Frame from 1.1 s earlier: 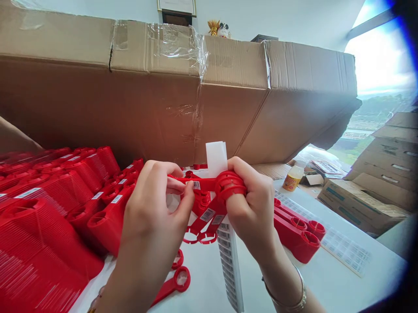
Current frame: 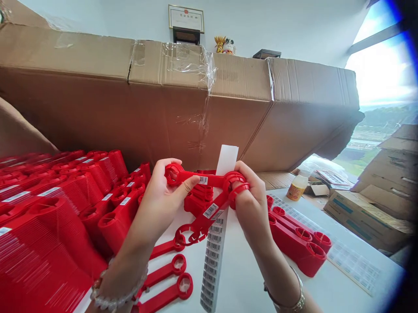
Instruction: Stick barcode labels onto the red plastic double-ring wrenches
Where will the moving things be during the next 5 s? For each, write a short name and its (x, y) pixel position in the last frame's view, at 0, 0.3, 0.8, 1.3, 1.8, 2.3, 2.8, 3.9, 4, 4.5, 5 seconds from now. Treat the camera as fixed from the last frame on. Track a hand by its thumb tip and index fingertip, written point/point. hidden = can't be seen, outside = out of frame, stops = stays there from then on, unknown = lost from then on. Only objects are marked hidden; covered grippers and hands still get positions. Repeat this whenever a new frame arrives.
bunch of red double-ring wrenches: (208, 196) (211, 192) (218, 194) (223, 195) (233, 182) (233, 181) (232, 181) (229, 175) (227, 174) (218, 175) (228, 172)
strip of barcode labels: (217, 224) (224, 222) (234, 229) (236, 227) (238, 215) (235, 217) (235, 207) (227, 200) (223, 202) (222, 213) (230, 208)
barcode sticker: (202, 180) (207, 178) (217, 184) hidden hidden hidden hidden hidden hidden hidden hidden
left hand: (198, 172)/(183, 163) (184, 169)/(179, 168) (185, 178)/(182, 175) (190, 188)/(185, 170) (223, 202)/(220, 204) (224, 189)/(222, 207) (219, 189)/(227, 189) (223, 193)/(223, 193) (217, 187)/(220, 186) (201, 178)/(208, 178) (221, 200)/(223, 200)
right hand: (231, 185)/(233, 190) (231, 177)/(232, 182) (237, 179)/(235, 181) (238, 179)/(234, 179) (251, 172)/(255, 176) (254, 174)/(259, 176) (255, 174)/(260, 176) (251, 174)/(250, 171) (250, 175)/(246, 170) (243, 179)/(238, 177) (253, 176)/(253, 173)

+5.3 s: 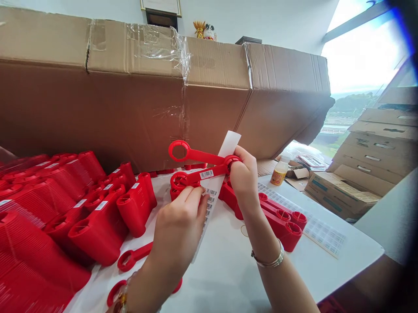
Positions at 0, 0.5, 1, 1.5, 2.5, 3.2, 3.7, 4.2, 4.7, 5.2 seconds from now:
bunch of red double-ring wrenches: (204, 166) (199, 175) (194, 186) (194, 187) (190, 186) (182, 188) (183, 189) (191, 194) (191, 196) (190, 201)
strip of barcode labels: (211, 196) (209, 208) (206, 213) (205, 214) (203, 221) (196, 225) (200, 226) (212, 225) (208, 227) (209, 228)
barcode sticker: (211, 193) (189, 177) (188, 180) (188, 180) (188, 177) (179, 179) (183, 180) (188, 189) (188, 205) (188, 209)
barcode sticker: hidden (189, 216) (187, 219) (186, 218) (123, 153) (138, 162) (124, 159) (137, 161) (127, 154) (175, 185)
left hand: (204, 197)/(205, 199) (187, 178)/(183, 188) (183, 179)/(181, 191) (184, 178)/(182, 190) (161, 169)/(110, 171) (173, 172)/(134, 169) (167, 174)/(115, 166) (144, 186)/(122, 159) (126, 164)/(110, 154) (170, 182)/(171, 183)
right hand: (229, 167)/(230, 165) (225, 171)/(224, 169) (221, 180)/(214, 178) (219, 181)/(216, 180) (217, 178)/(211, 177) (210, 182)/(206, 182) (212, 180)/(206, 179) (211, 175)/(210, 179) (209, 181)/(205, 183) (210, 182)/(208, 186)

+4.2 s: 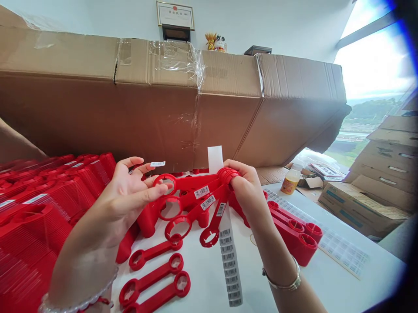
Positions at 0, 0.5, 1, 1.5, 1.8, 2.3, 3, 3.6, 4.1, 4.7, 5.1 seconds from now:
bunch of red double-ring wrenches: (206, 197) (205, 199) (205, 203) (205, 204) (205, 204) (203, 199) (203, 198) (204, 196) (220, 182) (225, 179) (222, 180)
strip of barcode labels: (225, 228) (221, 230) (222, 231) (222, 232) (221, 232) (217, 232) (219, 231) (222, 228) (228, 224) (233, 213) (235, 213)
barcode sticker: (202, 191) (201, 207) (201, 212) (200, 214) (200, 214) (198, 209) (200, 206) (206, 208) hidden hidden hidden
barcode sticker: (157, 163) (150, 156) (192, 187) (192, 185) (193, 185) (194, 178) (196, 176) (195, 187) (214, 190) (219, 184) (217, 186)
left hand: (163, 187)/(144, 161) (148, 166)/(135, 156) (187, 184)/(189, 185) unknown
right hand: (224, 179)/(223, 183) (222, 185)/(219, 187) (223, 186)/(222, 190) (222, 186)/(222, 192) (223, 186)/(221, 192) (222, 185)/(223, 191) (224, 184)/(222, 188) (223, 182)/(219, 184) (236, 175)/(236, 177) (243, 171)/(243, 174) (241, 172)/(240, 176)

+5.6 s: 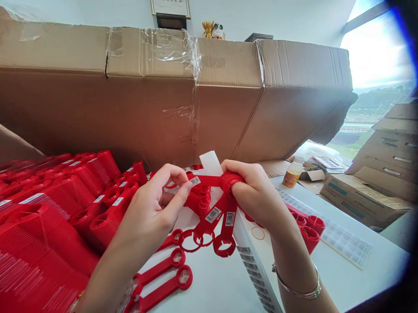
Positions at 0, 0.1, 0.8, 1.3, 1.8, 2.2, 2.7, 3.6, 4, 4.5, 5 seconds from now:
bunch of red double-ring wrenches: (216, 202) (215, 204) (215, 205) (214, 206) (215, 206) (210, 203) (207, 199) (219, 198) (228, 195) (235, 197) (230, 192)
strip of barcode labels: (240, 235) (240, 236) (240, 238) (240, 238) (241, 239) (234, 237) (228, 233) (180, 184) (177, 210) (194, 211) (202, 209)
left hand: (196, 182)/(188, 190) (196, 182)/(193, 190) (196, 182)/(195, 182) (197, 182)/(195, 182) (198, 179)/(186, 172) (186, 169)/(165, 155) (188, 169)/(167, 163) (183, 168)/(189, 171) (216, 196)/(209, 192) (229, 220)/(226, 223) (232, 240)/(229, 225)
right hand: (235, 186)/(229, 189) (235, 187)/(230, 191) (236, 189)/(231, 193) (234, 189)/(230, 192) (235, 191)/(228, 193) (229, 185)/(223, 189) (226, 179)/(223, 184) (217, 165)/(215, 168) (224, 153)/(225, 170) (231, 149)/(236, 169) (239, 147)/(255, 168)

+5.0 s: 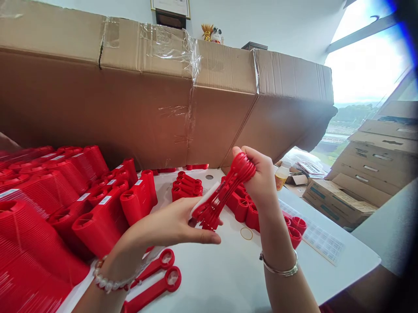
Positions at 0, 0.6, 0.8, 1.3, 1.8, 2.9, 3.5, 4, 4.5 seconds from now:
bunch of red double-ring wrenches: (223, 193) (227, 173) (219, 171) (199, 172) (199, 171) (188, 186) stops
strip of barcode labels: (195, 209) (167, 193) (158, 192) (145, 201) (142, 201) (154, 184) (156, 183) (148, 194) (137, 209)
labeled red double-ring wrench: hidden hidden hidden hidden hidden (197, 185) (199, 185) (207, 236) (208, 240)
left hand: (223, 240)/(221, 225) (203, 191)/(198, 185) (194, 182)/(190, 175) (176, 165)/(172, 175) (173, 163)/(170, 165) (185, 174)/(180, 178) (183, 172)/(178, 181) unknown
right hand: (234, 149)/(248, 171) (255, 144)/(259, 171) (243, 150)/(252, 174) (222, 176)/(214, 166) (219, 168)/(213, 162) (196, 188)/(190, 180) (199, 188)/(194, 187) (206, 244)/(205, 239) (152, 249)/(154, 241)

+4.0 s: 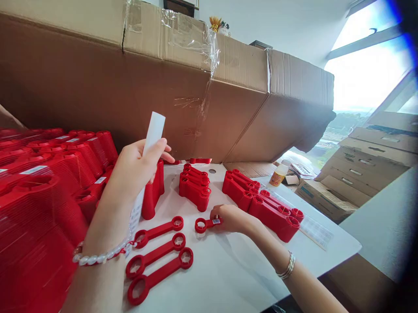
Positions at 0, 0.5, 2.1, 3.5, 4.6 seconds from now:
strip of barcode labels: (175, 176) (170, 187) (272, 130) (218, 184) (226, 161)
small stack of red double-ring wrenches: (159, 230) (159, 230) (159, 231) (204, 179) (207, 150)
right hand: (214, 229)/(213, 225) (184, 223)/(180, 218) (257, 152)/(246, 156) (209, 173)/(212, 181) (229, 143)/(226, 157)

